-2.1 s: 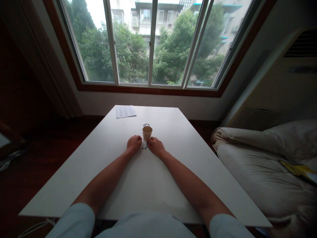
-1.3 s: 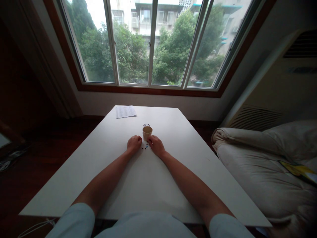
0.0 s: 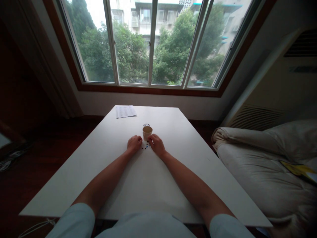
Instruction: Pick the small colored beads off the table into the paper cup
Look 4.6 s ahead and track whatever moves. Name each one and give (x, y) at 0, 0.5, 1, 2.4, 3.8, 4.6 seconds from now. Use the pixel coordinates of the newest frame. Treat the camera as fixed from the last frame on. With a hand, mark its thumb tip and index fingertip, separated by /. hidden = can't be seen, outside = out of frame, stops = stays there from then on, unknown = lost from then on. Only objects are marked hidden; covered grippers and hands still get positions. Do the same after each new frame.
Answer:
right hand: (150, 140)/(148, 141) (151, 140)/(149, 141) (151, 140)/(148, 140) (150, 139)/(149, 131) (147, 144)/(146, 144) (148, 145)/(147, 145)

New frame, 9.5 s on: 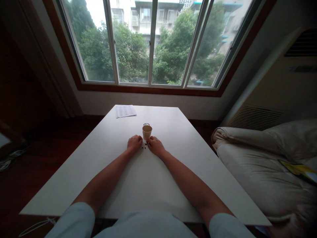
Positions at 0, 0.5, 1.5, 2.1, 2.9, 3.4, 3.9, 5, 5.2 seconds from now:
right hand: (149, 144)/(148, 143) (149, 143)/(149, 143) (150, 140)/(148, 141) (152, 137)/(148, 130) (149, 138)/(148, 131) (148, 140)/(146, 141) (147, 145)/(148, 143) (148, 144)/(145, 144) (149, 144)/(147, 142)

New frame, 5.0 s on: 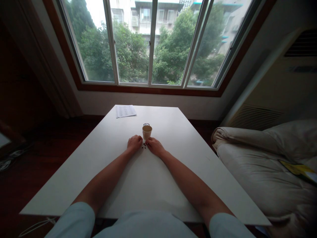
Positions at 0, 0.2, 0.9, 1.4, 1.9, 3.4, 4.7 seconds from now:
small dark bead: (146, 143) (148, 142) (148, 141) (148, 140) (148, 139) (150, 136) hidden
right hand: (148, 144)/(145, 144) (149, 144)/(147, 142) (149, 142)/(149, 143) (149, 141)/(148, 142) (149, 140)/(148, 140) (151, 138)/(149, 137) (150, 138)/(148, 131)

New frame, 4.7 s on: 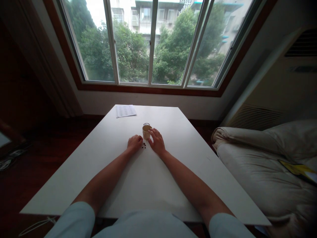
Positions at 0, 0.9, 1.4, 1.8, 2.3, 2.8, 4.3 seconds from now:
small dark bead: (145, 147) (145, 145) (146, 144) (146, 143) (148, 139) (149, 137) hidden
right hand: (150, 138)/(148, 131) (144, 148)/(143, 143) (146, 146)/(145, 143) (147, 144)/(147, 144) (150, 140)/(148, 140) (150, 139)/(148, 139) (153, 135)/(152, 128)

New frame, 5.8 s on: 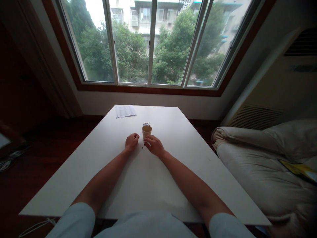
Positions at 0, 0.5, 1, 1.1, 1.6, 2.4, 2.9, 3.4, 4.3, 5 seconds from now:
left hand: (138, 136)/(140, 137) (138, 136)/(140, 137) (138, 136)/(140, 137) (138, 137)/(140, 138) (139, 137)/(140, 138) (147, 145)/(148, 143) (149, 147)/(152, 143) (149, 146)/(151, 146) (148, 145)/(150, 144) (147, 145)/(147, 145)
right hand: (146, 143)/(143, 141) (144, 150)/(138, 146) (142, 150)/(139, 149) (143, 149)/(140, 149) (146, 145)/(146, 145) (152, 140)/(153, 141) (154, 140)/(154, 141) stops

